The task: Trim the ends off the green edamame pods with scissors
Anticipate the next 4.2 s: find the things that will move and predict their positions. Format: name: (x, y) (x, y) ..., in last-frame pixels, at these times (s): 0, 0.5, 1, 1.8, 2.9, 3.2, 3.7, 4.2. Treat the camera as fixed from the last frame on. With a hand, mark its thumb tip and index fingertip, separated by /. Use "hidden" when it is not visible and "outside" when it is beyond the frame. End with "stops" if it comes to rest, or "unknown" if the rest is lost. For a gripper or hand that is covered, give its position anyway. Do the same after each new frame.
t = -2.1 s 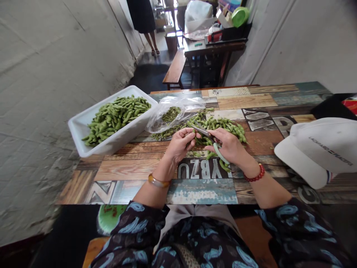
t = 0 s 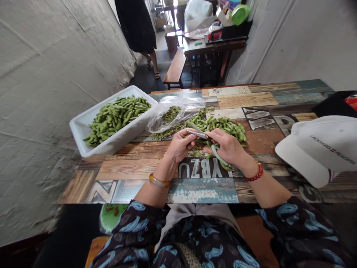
scissors with pale green handles: (209, 139) (209, 139) (209, 140) (218, 134) (213, 138) (209, 140) (209, 141) (212, 139)
right hand: (204, 150)/(202, 136) (204, 150)/(202, 137) (204, 151)/(202, 137) (209, 139)/(210, 127) (206, 148)/(206, 134) (204, 152)/(203, 137) (205, 151)/(203, 139) (207, 147)/(206, 136)

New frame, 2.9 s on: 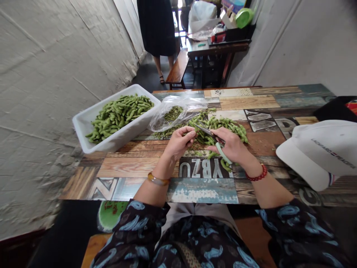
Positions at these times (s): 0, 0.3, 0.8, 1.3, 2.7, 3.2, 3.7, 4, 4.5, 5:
scissors with pale green handles: (215, 138) (210, 140) (211, 141) (213, 139) (211, 139) (212, 140) (224, 133) (223, 132) stops
handful of green edamame pods: (190, 137) (190, 136) (190, 136) (188, 135) (194, 142) (193, 143) hidden hidden hidden (199, 135)
left hand: (198, 133)/(195, 133) (202, 136)/(199, 136) (202, 137)/(200, 137) (201, 136)/(196, 136) (202, 135)/(200, 138) (201, 135)/(200, 137) (207, 142)/(207, 144) (210, 147)/(208, 143) (211, 150)/(212, 150) (204, 138)/(202, 136)
right hand: (207, 148)/(208, 134) (205, 152)/(205, 137) (206, 150)/(205, 139) (208, 147)/(208, 136) (206, 149)/(204, 137) (208, 148)/(206, 137) (215, 135)/(217, 125) (214, 136)/(215, 126) (214, 136)/(214, 126) (212, 140)/(213, 128)

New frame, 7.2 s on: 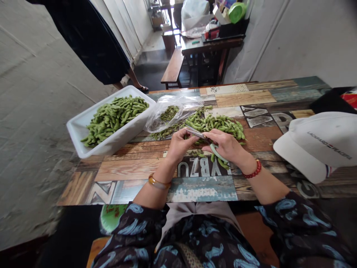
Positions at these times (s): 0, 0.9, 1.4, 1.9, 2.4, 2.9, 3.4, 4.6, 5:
handful of green edamame pods: (187, 136) (186, 141) (186, 142) (180, 139) (182, 137) (184, 136) (186, 137) (186, 137) (182, 139)
left hand: (200, 137)/(195, 138) (193, 129)/(186, 134) (194, 130)/(188, 135) (189, 129)/(185, 132) (197, 144)/(197, 143) (197, 134)/(194, 135) (199, 138)/(199, 137) (199, 138)/(196, 138) (188, 128)/(182, 130)
right hand: (203, 149)/(200, 138) (201, 151)/(199, 134) (201, 149)/(199, 136) (205, 143)/(205, 129) (205, 144)/(202, 132) (203, 147)/(202, 131) (203, 149)/(200, 133) (204, 149)/(202, 137) (205, 142)/(206, 130)

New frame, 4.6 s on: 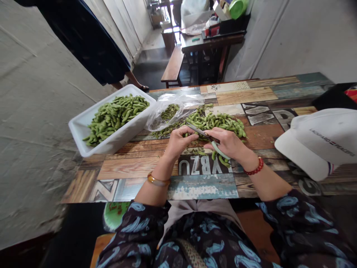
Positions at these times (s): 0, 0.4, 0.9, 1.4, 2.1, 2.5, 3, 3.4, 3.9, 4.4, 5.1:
scissors with pale green handles: (209, 138) (213, 134) (208, 136) (209, 137) (221, 127) (219, 129) (217, 129) (213, 134) (209, 136) (209, 137) (212, 134)
left hand: (199, 136)/(196, 136) (188, 126)/(183, 129) (196, 131)/(191, 133) (198, 132)/(195, 134) (203, 132)/(201, 135) (208, 141)/(209, 139) (197, 131)/(192, 131) (195, 129)/(193, 129) (199, 132)/(197, 132) (198, 133)/(198, 133) (193, 129)/(189, 128)
right hand: (204, 147)/(202, 135) (206, 140)/(206, 128) (202, 148)/(201, 133) (203, 146)/(202, 133) (211, 131)/(213, 120) (209, 133)/(210, 121) (208, 135)/(210, 123) (205, 144)/(205, 130) (203, 149)/(202, 133) (204, 146)/(202, 134) (205, 142)/(205, 130)

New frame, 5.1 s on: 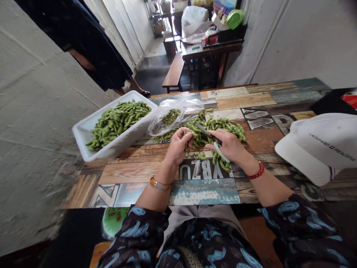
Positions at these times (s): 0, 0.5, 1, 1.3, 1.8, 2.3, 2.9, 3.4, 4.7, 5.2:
scissors with pale green handles: (213, 139) (208, 140) (209, 140) (209, 140) (209, 140) (208, 141) (213, 139) (214, 138) (221, 132) (240, 118)
handful of green edamame pods: (187, 138) (185, 137) (186, 136) (188, 136) (188, 136) (188, 137) (183, 143) (118, 106) hidden hidden
loose pile of green edamame pods: (217, 132) (217, 132) (217, 132) (217, 132) (217, 132) (217, 132) (217, 132) (217, 132) (217, 132) (225, 141)
left hand: (195, 134)/(190, 133) (195, 134)/(190, 133) (197, 135)/(193, 135) (198, 136)/(196, 134) (199, 137)/(196, 136) (199, 137)/(196, 140) (189, 133)/(186, 137) (128, 107)/(128, 105) unknown
right hand: (206, 146)/(206, 135) (205, 151)/(203, 137) (205, 151)/(202, 136) (205, 151)/(203, 137) (204, 151)/(202, 136) (204, 151)/(202, 138) (207, 145)/(207, 134) (209, 144)/(209, 132) (213, 136)/(215, 127) (228, 123)/(230, 113)

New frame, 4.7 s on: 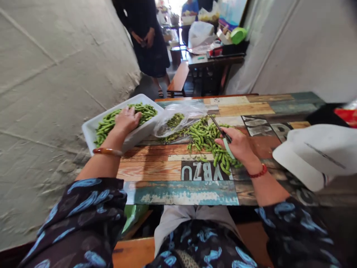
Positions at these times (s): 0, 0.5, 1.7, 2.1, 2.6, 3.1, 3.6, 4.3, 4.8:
scissors with pale green handles: (224, 136) (242, 124) (244, 121) (241, 124) (237, 126) (233, 128) stops
loose pile of green edamame pods: (214, 141) (220, 141) (217, 138) (212, 139) (215, 139) (215, 143) (221, 144) (221, 141) (221, 141)
right hand: (216, 139)/(218, 131) (231, 127)/(232, 119) (234, 126)/(235, 116) (231, 128)/(232, 118) (228, 130)/(229, 121) (225, 133)/(225, 124) stops

